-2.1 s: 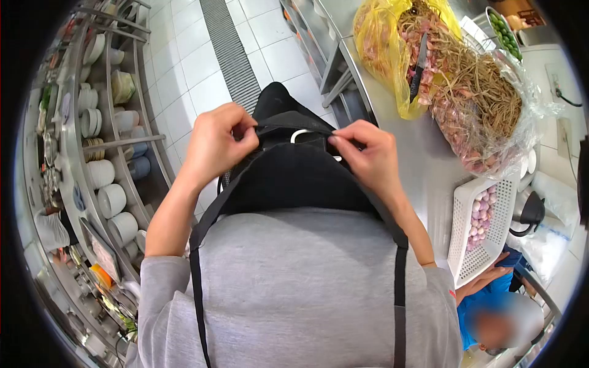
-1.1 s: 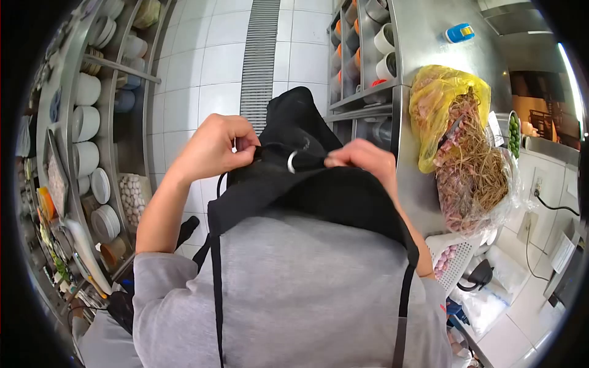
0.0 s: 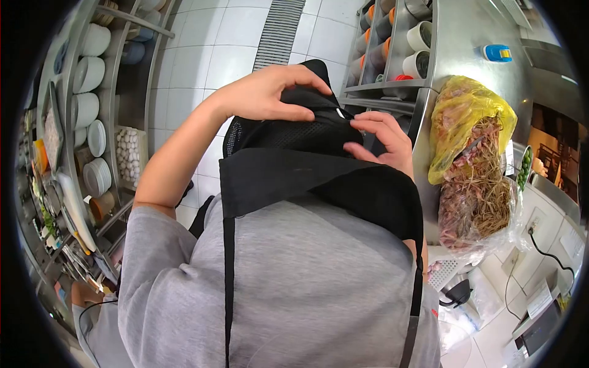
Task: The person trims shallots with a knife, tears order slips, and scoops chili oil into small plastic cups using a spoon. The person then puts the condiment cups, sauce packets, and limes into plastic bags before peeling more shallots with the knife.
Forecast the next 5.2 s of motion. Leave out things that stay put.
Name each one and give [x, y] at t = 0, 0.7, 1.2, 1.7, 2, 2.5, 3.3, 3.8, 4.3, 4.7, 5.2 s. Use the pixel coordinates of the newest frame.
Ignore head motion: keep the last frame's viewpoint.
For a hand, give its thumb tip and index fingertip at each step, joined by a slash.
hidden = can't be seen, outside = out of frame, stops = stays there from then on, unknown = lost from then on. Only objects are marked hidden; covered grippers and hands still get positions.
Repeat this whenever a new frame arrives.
left hand: [311, 109]/[323, 92] [341, 98]/[335, 93] [354, 102]/[353, 107] [361, 93]/[361, 108] [335, 106]/[329, 106] [273, 68]/[278, 68] [276, 125]/[263, 116] [284, 113]/[300, 106] [288, 123]/[298, 116] [306, 124]/[310, 118] [310, 131]/[326, 113]
right hand: [352, 142]/[357, 117] [366, 118]/[369, 112] [355, 127]/[363, 124] [358, 117]/[358, 122] [357, 120]/[356, 120] [289, 76]/[273, 72] [286, 113]/[285, 102] [337, 121]/[338, 96] [357, 161]/[349, 147] [352, 162]/[345, 148] [343, 127]/[340, 100]

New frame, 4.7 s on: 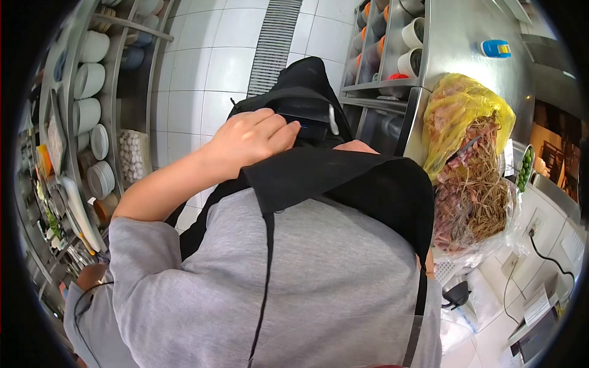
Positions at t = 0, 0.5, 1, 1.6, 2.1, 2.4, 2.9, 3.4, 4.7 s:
left hand: [287, 132]/[289, 126] [292, 137]/[305, 119] [267, 98]/[280, 93] [293, 116]/[306, 92] [295, 119]/[315, 95] [284, 110]/[302, 94] [276, 99]/[290, 94] [232, 77]/[241, 71] [251, 81]/[258, 67]
right hand: [335, 167]/[328, 153] [325, 132]/[320, 106] [318, 141]/[313, 113] [334, 144]/[340, 117] [336, 145]/[341, 116] [334, 149]/[339, 121] [333, 142]/[330, 114] [286, 75]/[275, 73] [330, 144]/[328, 136]

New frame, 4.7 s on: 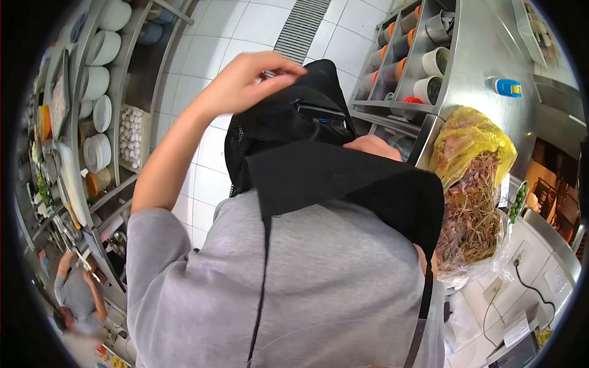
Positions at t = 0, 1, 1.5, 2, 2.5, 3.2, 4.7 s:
left hand: [291, 81]/[299, 69] [343, 109]/[340, 106] [357, 68]/[350, 70] outside unknown
right hand: [350, 156]/[349, 148] [357, 147]/[362, 139] [379, 83]/[380, 99] outside unknown

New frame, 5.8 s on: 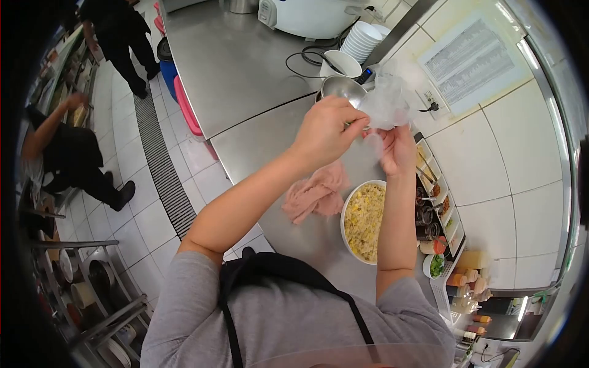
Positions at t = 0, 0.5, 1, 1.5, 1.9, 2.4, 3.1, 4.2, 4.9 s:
small clear hinged-lid cup: hidden [334, 113] [280, 134] [285, 160] [283, 170] [298, 201] [405, 284] [421, 239] [422, 236]
small clear hinged-lid cup: hidden [337, 115] [274, 138] [277, 165] [273, 175] [287, 202] [393, 285] hidden hidden
stack of clear plastic cups: [387, 104] [380, 113] [385, 90] [385, 90] [385, 90] [385, 90] [385, 90] hidden hidden
red and gold sauce packets: [399, 117] [399, 117] [399, 117] [399, 117] [398, 117] [437, 183] [400, 311] [429, 313] [429, 313]
left hand: [364, 123]/[365, 117] [323, 113]/[323, 116] [259, 124]/[272, 126] [272, 150]/[284, 146] [270, 162]/[284, 155] [280, 191]/[296, 186] [402, 291]/[404, 288] [423, 245]/[425, 231] [424, 243]/[423, 229]
right hand: [397, 110]/[381, 107] [389, 121]/[371, 111] [415, 63]/[426, 60] [410, 115]/[412, 114] [405, 121]/[407, 117] [453, 181]/[451, 178] [404, 292]/[401, 283] [448, 240]/[443, 238] [452, 247]/[449, 244]

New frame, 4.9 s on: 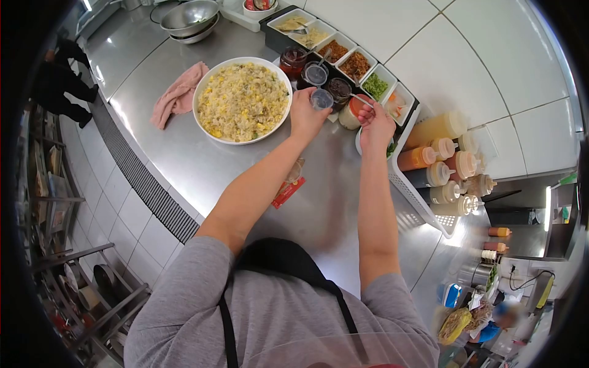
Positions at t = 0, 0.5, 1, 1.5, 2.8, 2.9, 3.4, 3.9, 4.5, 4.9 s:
small clear hinged-lid cup: [321, 99] [322, 100] [320, 103] [323, 189] stops
small clear hinged-lid cup: hidden hidden [292, 172] [292, 172] [323, 103] stops
small metal spoon: [357, 98] [337, 102] [351, 97] [350, 86] [358, 95] [359, 96] [338, 109] [353, 95] [340, 111] [355, 93]
left hand: [328, 107]/[313, 87] [331, 108]/[316, 88] [326, 110]/[312, 90] [320, 195]/[328, 172] [326, 112]/[312, 79] [326, 111]/[312, 79] [325, 112]/[314, 80] stops
right hand: [378, 101]/[371, 99] [350, 97]/[347, 97] [380, 100]/[372, 99] [355, 80]/[357, 79] [380, 100]/[373, 98] [382, 101]/[375, 100] [349, 105]/[349, 103] [368, 92]/[360, 91] [354, 104]/[350, 104] [376, 92]/[371, 92]

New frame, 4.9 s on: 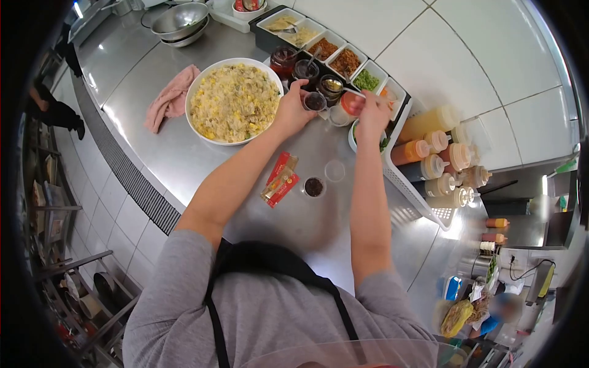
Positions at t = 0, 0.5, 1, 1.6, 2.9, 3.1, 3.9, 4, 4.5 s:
small clear hinged-lid cup: [314, 187] [314, 187] [314, 187] [314, 187] [363, 210] [358, 267] outside outside outside
small clear hinged-lid cup: [315, 101] [324, 187] [342, 224] [343, 223] [343, 223] [342, 273] outside outside outside
red and gold sauce packets: [280, 179] [280, 179] [280, 179] [280, 179] [293, 187] [296, 192] [380, 319] [398, 351] outside
left hand: [317, 110]/[307, 80] [328, 196]/[326, 171] [339, 231]/[345, 216] [311, 192]/[312, 163] [292, 192]/[298, 166] [291, 192]/[306, 172] [396, 294]/[400, 280] [409, 330]/[419, 317] outside
right hand: [367, 88]/[362, 88] [356, 200]/[355, 190] [343, 239]/[346, 230] [358, 175]/[352, 171] [356, 218]/[371, 196] [334, 230]/[341, 217] outside outside outside

